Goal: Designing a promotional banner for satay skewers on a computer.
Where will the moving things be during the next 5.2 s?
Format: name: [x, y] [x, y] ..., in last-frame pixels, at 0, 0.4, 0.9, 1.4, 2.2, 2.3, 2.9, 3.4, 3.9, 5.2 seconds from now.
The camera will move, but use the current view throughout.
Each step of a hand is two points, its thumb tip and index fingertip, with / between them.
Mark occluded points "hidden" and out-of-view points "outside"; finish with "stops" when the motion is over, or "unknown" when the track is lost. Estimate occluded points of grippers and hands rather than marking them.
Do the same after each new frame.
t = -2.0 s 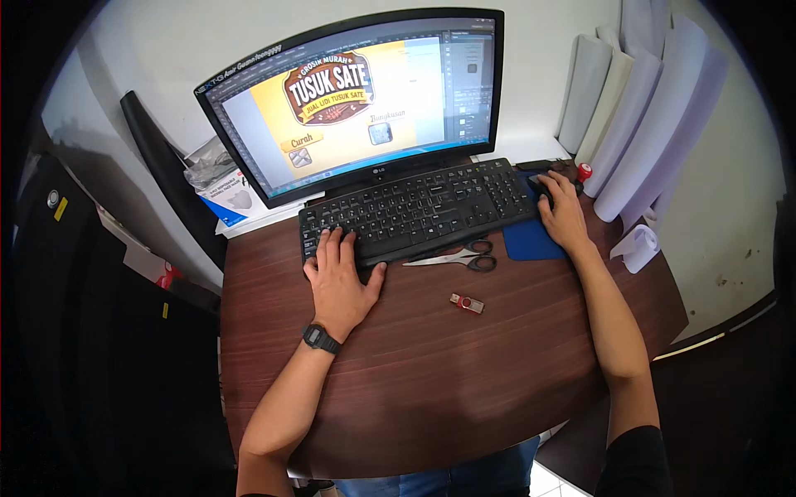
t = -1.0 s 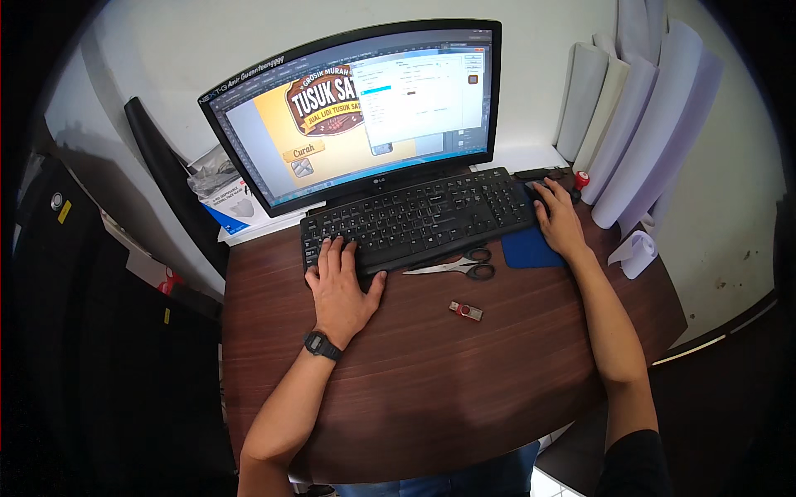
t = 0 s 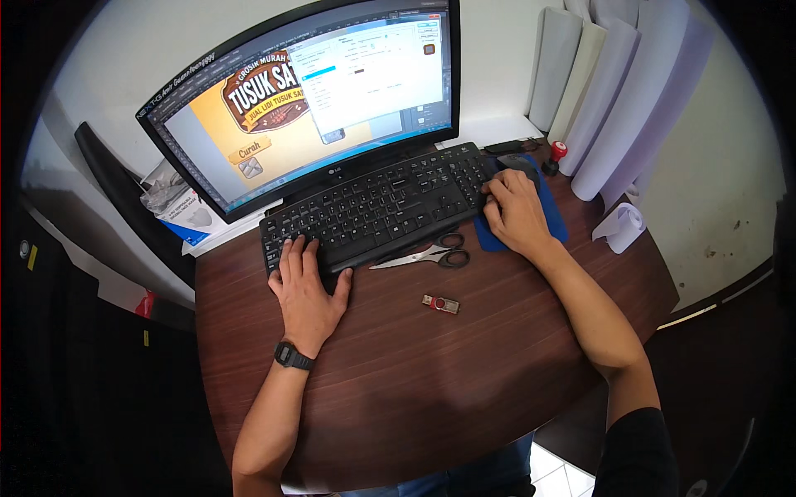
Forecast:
right hand: [492, 201]/[488, 190] [484, 203]/[481, 186] [495, 187]/[495, 170] [518, 176]/[521, 156] [518, 177]/[516, 158] [522, 177]/[519, 159] [475, 200]/[481, 151] [503, 191]/[503, 163] [515, 169]/[515, 147] [506, 174]/[504, 157]

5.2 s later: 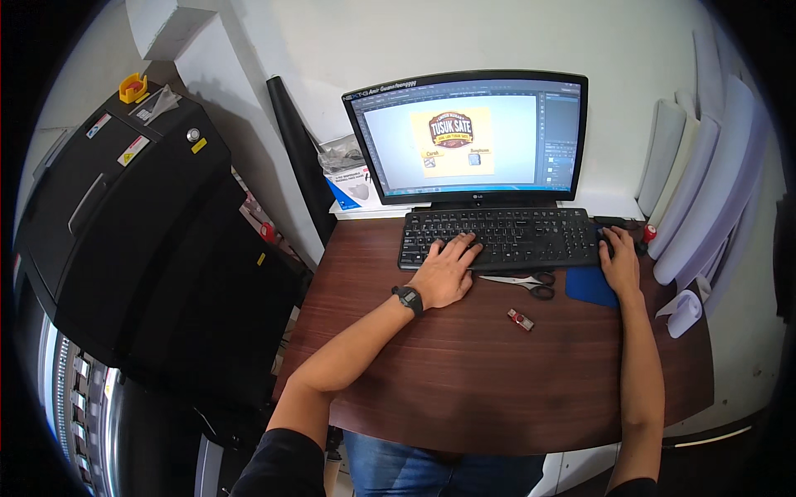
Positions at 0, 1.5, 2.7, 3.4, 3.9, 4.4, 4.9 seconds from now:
left hand: [466, 275]/[478, 244] [461, 273]/[446, 249] [468, 275]/[463, 244] [465, 273]/[457, 242] unknown
right hand: [604, 242]/[607, 228] [605, 243]/[608, 228] [610, 244]/[614, 225] [610, 243]/[610, 230] [610, 243]/[610, 231] [583, 254]/[579, 243] [567, 268]/[559, 257]

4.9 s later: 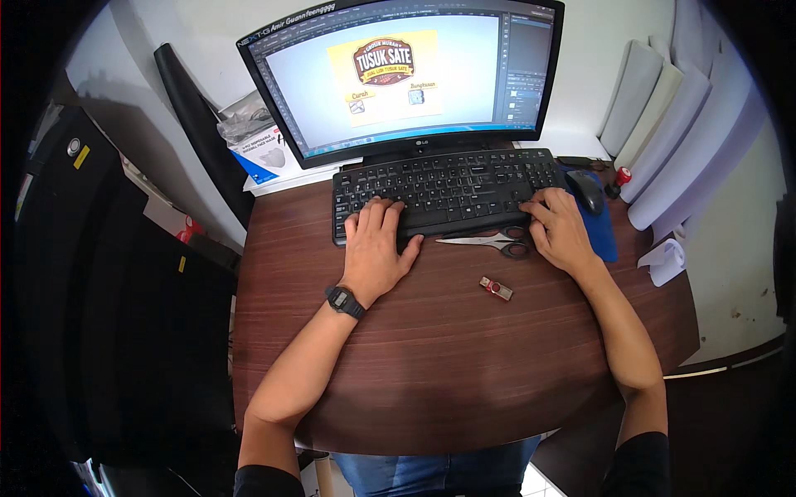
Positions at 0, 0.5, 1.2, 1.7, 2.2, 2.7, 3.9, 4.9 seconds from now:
left hand: [417, 237]/[400, 202] [418, 236]/[402, 201] [416, 237]/[400, 203] [413, 237]/[399, 202] [417, 236]/[401, 202] [420, 237]/[405, 206] [414, 238]/[405, 204] [404, 237]/[369, 200]
right hand: [539, 220]/[528, 207] [542, 218]/[532, 203] [535, 214]/[526, 191] [577, 194]/[571, 167] [586, 185]/[586, 166] [581, 187]/[581, 172] unknown

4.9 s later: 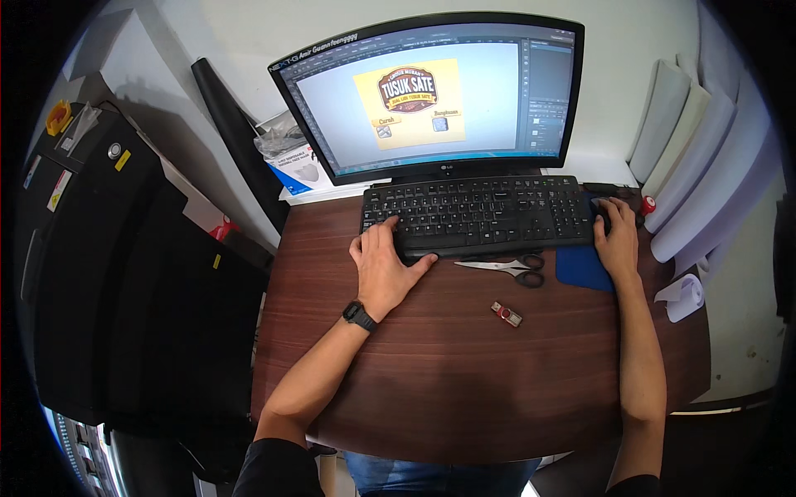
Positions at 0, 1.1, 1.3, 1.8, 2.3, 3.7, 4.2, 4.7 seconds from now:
left hand: [425, 257]/[395, 219] [436, 257]/[432, 220] [436, 259]/[440, 224] [432, 261]/[439, 223] [413, 258]/[397, 217] stops
right hand: [602, 218]/[603, 200] [601, 216]/[603, 199] [601, 216]/[603, 200] [597, 214]/[601, 197] [575, 217]/[579, 189] [584, 406]/[655, 365] unknown

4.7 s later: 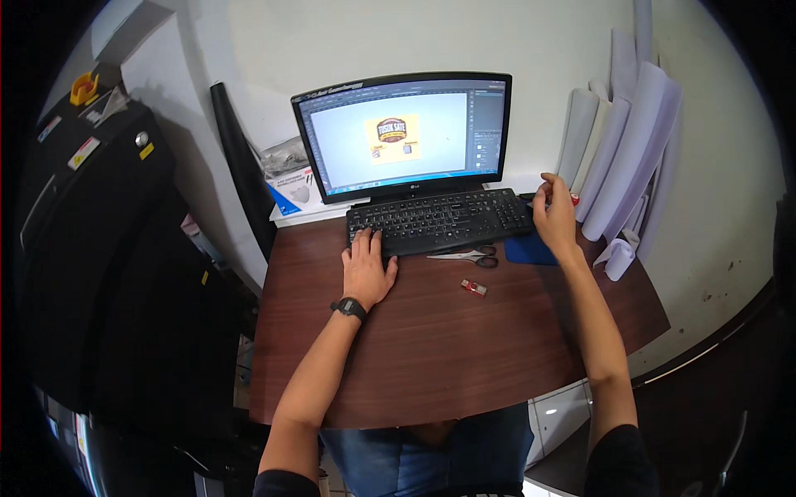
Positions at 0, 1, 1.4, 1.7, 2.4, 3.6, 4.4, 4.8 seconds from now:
left hand: [392, 260]/[377, 232] [395, 265]/[379, 235] [394, 267]/[379, 237] [391, 268]/[377, 236] [397, 269]/[395, 248] stops
right hand: [539, 193]/[541, 186] [520, 221]/[522, 198] [520, 221]/[523, 197] [516, 221]/[523, 193] [540, 218]/[537, 207] stops

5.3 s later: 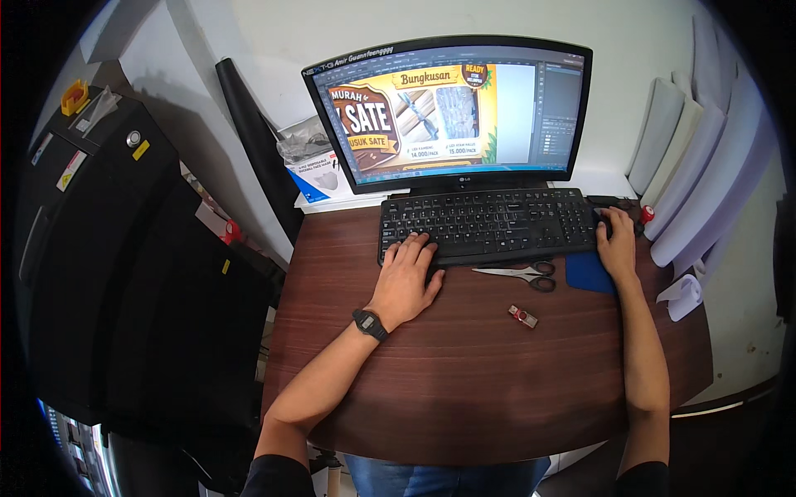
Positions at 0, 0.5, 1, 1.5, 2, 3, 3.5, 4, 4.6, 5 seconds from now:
left hand: [437, 273]/[433, 244] [445, 275]/[445, 245] [449, 275]/[448, 248] [452, 279]/[455, 250] unknown

